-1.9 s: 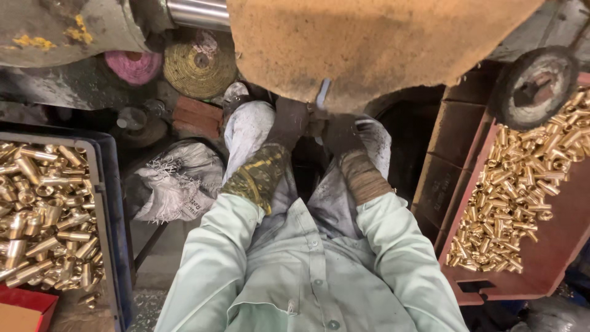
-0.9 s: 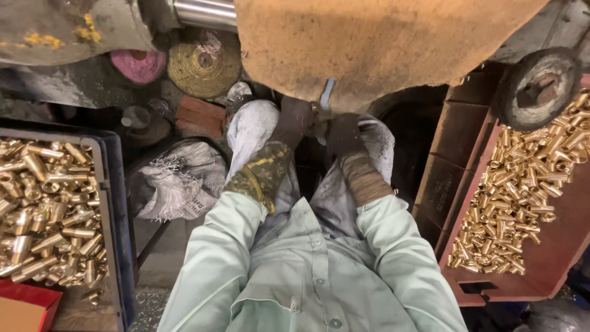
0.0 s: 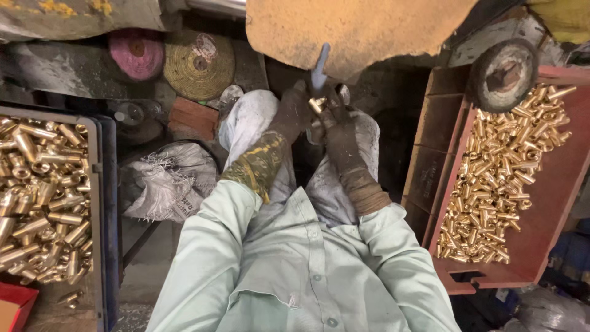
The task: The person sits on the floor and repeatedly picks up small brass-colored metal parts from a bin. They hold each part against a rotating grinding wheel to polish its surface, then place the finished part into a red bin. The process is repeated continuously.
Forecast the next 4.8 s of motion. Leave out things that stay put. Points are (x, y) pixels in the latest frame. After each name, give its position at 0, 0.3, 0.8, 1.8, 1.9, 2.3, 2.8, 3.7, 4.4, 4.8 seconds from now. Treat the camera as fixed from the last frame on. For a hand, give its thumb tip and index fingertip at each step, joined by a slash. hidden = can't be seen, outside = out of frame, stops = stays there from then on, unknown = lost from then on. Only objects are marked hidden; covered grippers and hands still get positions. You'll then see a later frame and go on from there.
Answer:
small brass fitting: (317, 104) (319, 101) (319, 99) (328, 114) (329, 134) (319, 170) (317, 100) (316, 98) (309, 90) (307, 88)
left hand: (312, 97)/(311, 93) (311, 83)/(322, 92) (316, 85)/(332, 101) (306, 87)/(315, 98) (300, 114)/(304, 118) (317, 168)/(321, 151) (307, 76)/(310, 72) (306, 77)/(307, 71) (297, 109)/(303, 82) (305, 92)/(303, 85)
right hand: (323, 113)/(314, 100) (327, 101)/(322, 106) (330, 109)/(326, 115) (330, 127)/(333, 109) (329, 152)/(340, 114) (302, 192)/(307, 143) (308, 106)/(317, 102) (306, 104)/(309, 95) (310, 92)/(309, 99) (303, 92)/(302, 94)

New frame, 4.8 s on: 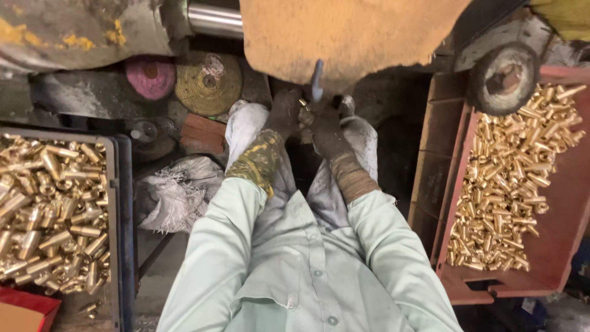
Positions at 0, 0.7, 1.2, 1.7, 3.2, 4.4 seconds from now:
small brass fitting: (304, 103) (316, 162) (314, 110) (312, 105) (313, 112) (305, 109)
left hand: (304, 106)/(302, 99) (301, 161)/(298, 149) (301, 98)/(298, 90) (305, 99)/(309, 101) (302, 97)/(304, 88) (300, 115)/(294, 109)
right hand: (298, 109)/(299, 110) (309, 174)/(314, 151) (311, 113)/(321, 97) (313, 121)/(319, 121) (315, 117)/(317, 114) (308, 121)/(307, 106)

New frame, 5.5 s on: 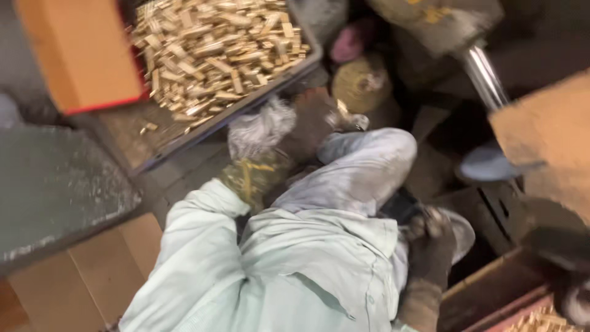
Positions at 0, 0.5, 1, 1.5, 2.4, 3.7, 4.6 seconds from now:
small brown lump of polishing compound: outside outside outside outside (444, 198) outside outside
left hand: (314, 105)/(313, 97) (194, 61)/(189, 46) (260, 66)/(255, 56) (372, 159)/(376, 153) (429, 190)/(426, 194) (413, 208)/(416, 207) (442, 281)/(439, 284)
right hand: (428, 218)/(423, 208) (426, 220)/(427, 212) (570, 315)/(578, 323) outside (428, 191)/(442, 195) (547, 302)/outside (429, 321)/(463, 305)

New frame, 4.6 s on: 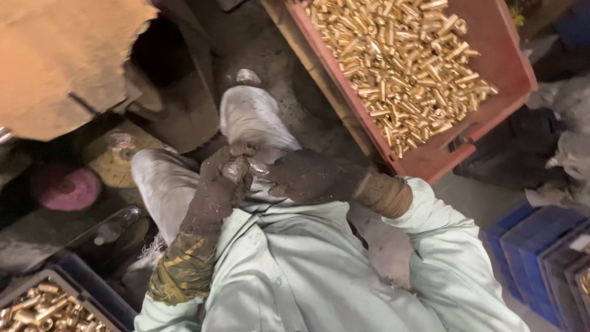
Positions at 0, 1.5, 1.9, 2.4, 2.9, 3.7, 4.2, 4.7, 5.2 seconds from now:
small brass fitting: hidden hidden hidden (386, 41) (236, 155) (202, 191) (203, 176) (198, 128) (200, 108)
left hand: (240, 160)/(253, 151) (184, 177)/(194, 171) (181, 178)/(189, 171) (185, 176)/(195, 167) (241, 149)/(243, 143) (158, 206)/(169, 172) (188, 185)/(186, 172) (186, 133)/(191, 131) (189, 115)/(192, 119)
right hand: (265, 194)/(239, 165) (389, 68)/(395, 53) (363, 70)/(367, 56) (379, 49)/(379, 39) (259, 172)/(246, 146) (204, 201)/(193, 179) (204, 187)/(194, 168) (200, 135)/(188, 117) (201, 109)/(199, 99)

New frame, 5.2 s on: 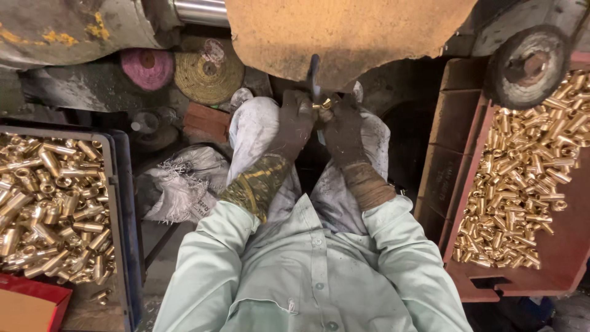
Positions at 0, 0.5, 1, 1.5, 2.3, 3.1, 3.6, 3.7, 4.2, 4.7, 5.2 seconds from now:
small brass fitting: (322, 105) (323, 121) (331, 99) (328, 103) (325, 108) (324, 112) (325, 105) (330, 109) (323, 108) (320, 105) (321, 166)
left hand: (307, 102)/(305, 106) (319, 121)/(312, 90) (324, 110)/(314, 100) (309, 96)/(313, 98) (300, 99)/(296, 101) (315, 103)/(320, 108) (319, 100)/(317, 99) (322, 104)/(320, 103) (314, 96)/(317, 99) (322, 102)/(319, 95) (312, 163)/(309, 149)
right hand: (324, 108)/(327, 98) (332, 131)/(328, 130) (330, 104)/(334, 97) (326, 106)/(326, 105) (322, 122)/(326, 115) (333, 123)/(340, 124) (335, 113)/(337, 97) (332, 113)/(329, 95) (326, 110)/(326, 99) (339, 122)/(339, 114) (334, 158)/(324, 149)

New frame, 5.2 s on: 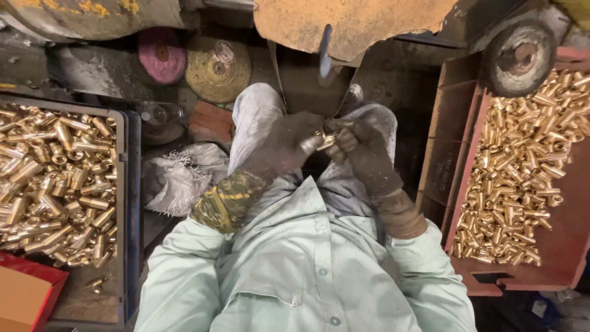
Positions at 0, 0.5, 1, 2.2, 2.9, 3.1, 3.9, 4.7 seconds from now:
small brass fitting: (325, 140) (318, 93) (320, 100) (315, 93) (324, 102) (325, 100) (325, 101) (325, 143)
left hand: (317, 137)/(315, 125) (310, 73)/(313, 66) (312, 86)/(314, 80) (310, 79)/(315, 81) (311, 91)/(318, 93) (318, 97)/(318, 96) (329, 107)/(328, 108) (320, 152)/(318, 141)
right hand: (339, 130)/(329, 124) (328, 97)/(327, 98) (333, 120)/(336, 123) (325, 101)/(319, 96) (329, 108)/(332, 88) (329, 102)/(334, 85) (341, 121)/(343, 116) (309, 152)/(318, 118)

